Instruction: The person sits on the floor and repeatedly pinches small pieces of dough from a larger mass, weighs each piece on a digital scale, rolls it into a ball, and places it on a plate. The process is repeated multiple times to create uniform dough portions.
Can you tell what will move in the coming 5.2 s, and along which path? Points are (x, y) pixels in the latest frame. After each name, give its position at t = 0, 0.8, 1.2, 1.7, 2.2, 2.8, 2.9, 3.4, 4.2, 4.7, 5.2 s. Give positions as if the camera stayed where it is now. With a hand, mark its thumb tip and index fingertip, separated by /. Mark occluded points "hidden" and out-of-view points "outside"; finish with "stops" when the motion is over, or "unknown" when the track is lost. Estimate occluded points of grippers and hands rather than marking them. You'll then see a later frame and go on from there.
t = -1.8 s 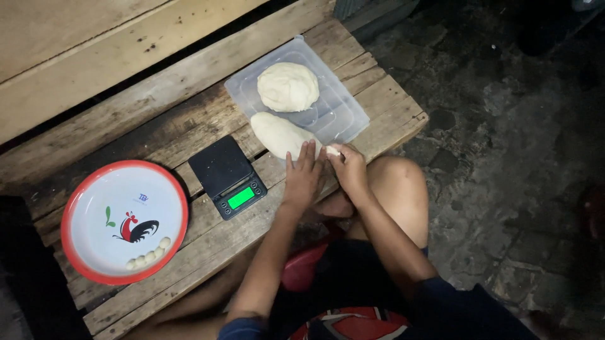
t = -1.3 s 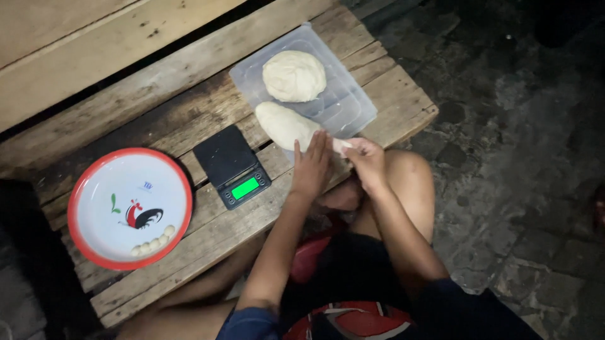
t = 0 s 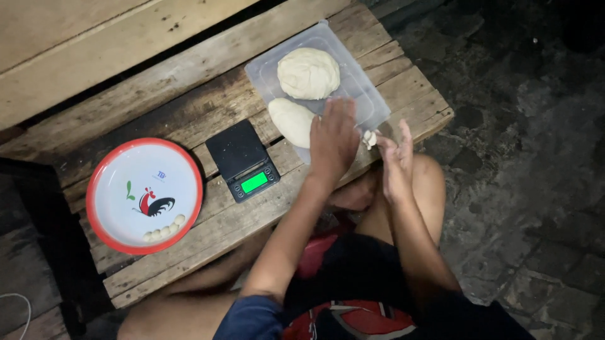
elongated dough mass: (295, 124) (295, 124) (295, 124) (295, 124) (295, 124) (295, 124) (295, 133) (285, 138) stops
small dough piece: (370, 139) (234, 155) stops
left hand: (356, 131)/(350, 104) (233, 160)/(235, 157) (225, 171)/(228, 170) (265, 244)/(272, 239) (270, 241)/(272, 239) (269, 241)/(274, 238) (265, 239)/(273, 234) (255, 238)/(262, 232) (255, 236)/(257, 229) (255, 236)/(261, 232) (272, 241)/(276, 241)
right hand: (389, 149)/(403, 123) (332, 167)/(358, 138) (326, 168)/(345, 144) (318, 177)/(322, 163) (318, 177)/(317, 174) (325, 161)/(328, 154) (321, 153)/(324, 146) (312, 136)/(314, 138) (229, 150)/(232, 154) (244, 137)/(249, 137) (334, 154)/(341, 140)

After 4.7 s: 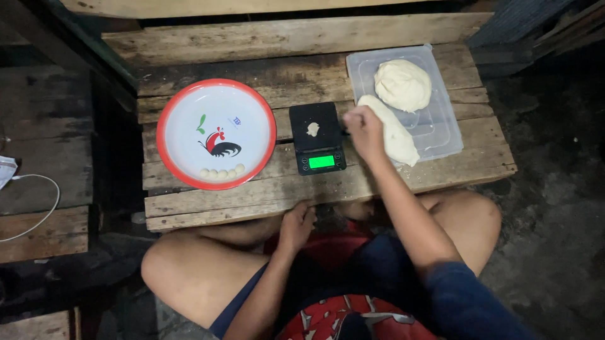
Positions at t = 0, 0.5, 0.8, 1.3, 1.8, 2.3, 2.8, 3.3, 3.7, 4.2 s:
left hand: (312, 208)/(315, 207) (324, 220)/(325, 221) (319, 217)/(319, 218) (319, 216)/(319, 218) (320, 215)/(317, 214) (318, 214)/(316, 209) (321, 214)/(319, 210) (320, 214)/(318, 210) (320, 213)/(317, 210) (317, 217)/(315, 216)
right hand: (347, 114)/(349, 115) (411, 162)/(421, 152) (410, 162)/(416, 157) (426, 163)/(426, 165) (387, 145)/(377, 144) (314, 128)/(316, 128) (318, 122)/(316, 125) (324, 117)/(328, 116) (399, 154)/(424, 140) (416, 150)/(424, 146)

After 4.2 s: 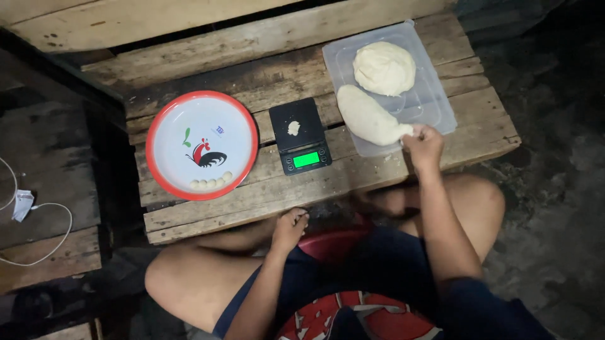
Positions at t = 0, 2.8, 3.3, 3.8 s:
left hand: (308, 215)/(308, 213) (328, 214)/(335, 193) (317, 201)/(328, 183) (335, 209)/(339, 191)
right hand: (403, 135)/(411, 129) (329, 289)/(310, 208) (295, 192)/(338, 170) (311, 222)/(348, 174)

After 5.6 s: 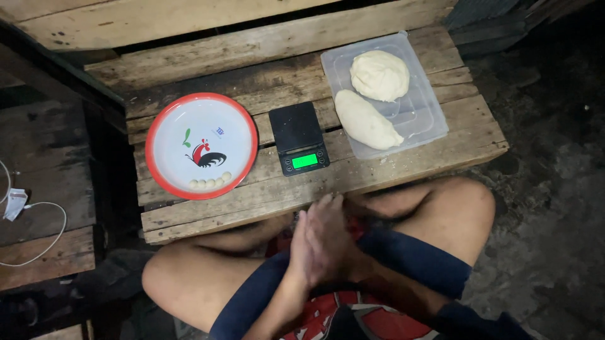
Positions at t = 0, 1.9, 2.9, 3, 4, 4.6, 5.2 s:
small dough piece: hidden hidden (316, 242) (315, 244) (170, 189) (185, 182) (186, 183)
left hand: (304, 221)/(329, 199) (326, 221)/(326, 203) (307, 252)/(309, 219) (309, 221)/(315, 220) (178, 184)/(170, 183) (183, 188)/(186, 178) (209, 197)/(189, 180)
right hand: (317, 226)/(332, 197) (324, 243)/(327, 192) (318, 250)/(322, 198) (323, 244)/(327, 189) (339, 196)/(344, 178) (331, 201)/(333, 183) (330, 200)/(333, 183)

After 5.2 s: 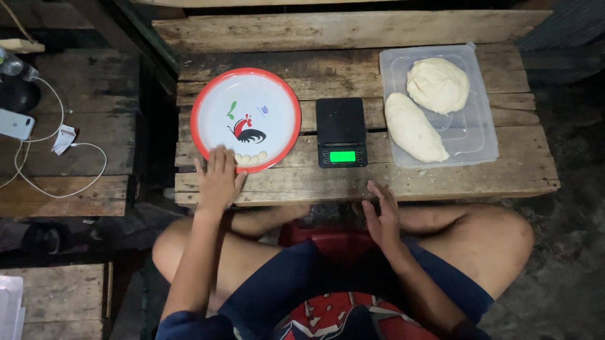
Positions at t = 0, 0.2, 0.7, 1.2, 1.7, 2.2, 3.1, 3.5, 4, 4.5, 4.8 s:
left hand: (246, 172)/(230, 151) (269, 201)/(264, 199) (293, 216)/(280, 210) (294, 227)/(286, 234) (348, 223)/(349, 223) (395, 219)/(391, 221) (422, 180)/(417, 177) stops
right hand: (364, 200)/(372, 184) (367, 201)/(375, 184) (381, 197)/(386, 182) (406, 192)/(411, 176) (449, 170)/(463, 153) (451, 161)/(458, 155) (454, 162)/(456, 154) (448, 161)/(451, 153) (446, 162)/(453, 154) (459, 160)/(454, 153) (460, 164)/(459, 161)

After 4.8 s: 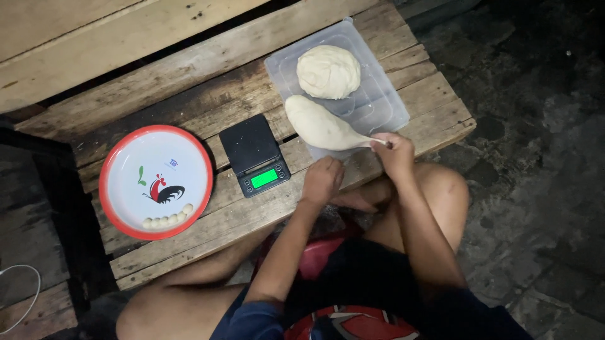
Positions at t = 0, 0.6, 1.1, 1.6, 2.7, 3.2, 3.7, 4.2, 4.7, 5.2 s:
small dough piece: hidden hidden (380, 153) (338, 163) (248, 173) (251, 154) (250, 154) (245, 157) stops
left hand: (342, 169)/(337, 170) (342, 162)/(336, 166) (341, 159)/(336, 162) (326, 178)/(329, 173) (253, 178)/(243, 181) (245, 147)/(242, 148) (243, 146)/(241, 149) (258, 206)/(262, 217) (284, 234)/(285, 220) (291, 236)/(293, 228)
right hand: (374, 140)/(372, 137) (362, 139)/(365, 134) (380, 151)/(381, 144) (359, 182)/(365, 143) (314, 194)/(328, 169) (313, 192)/(319, 172) (312, 194)/(315, 175) (309, 194)/(310, 179) (357, 153)/(369, 142) (353, 151)/(364, 139)

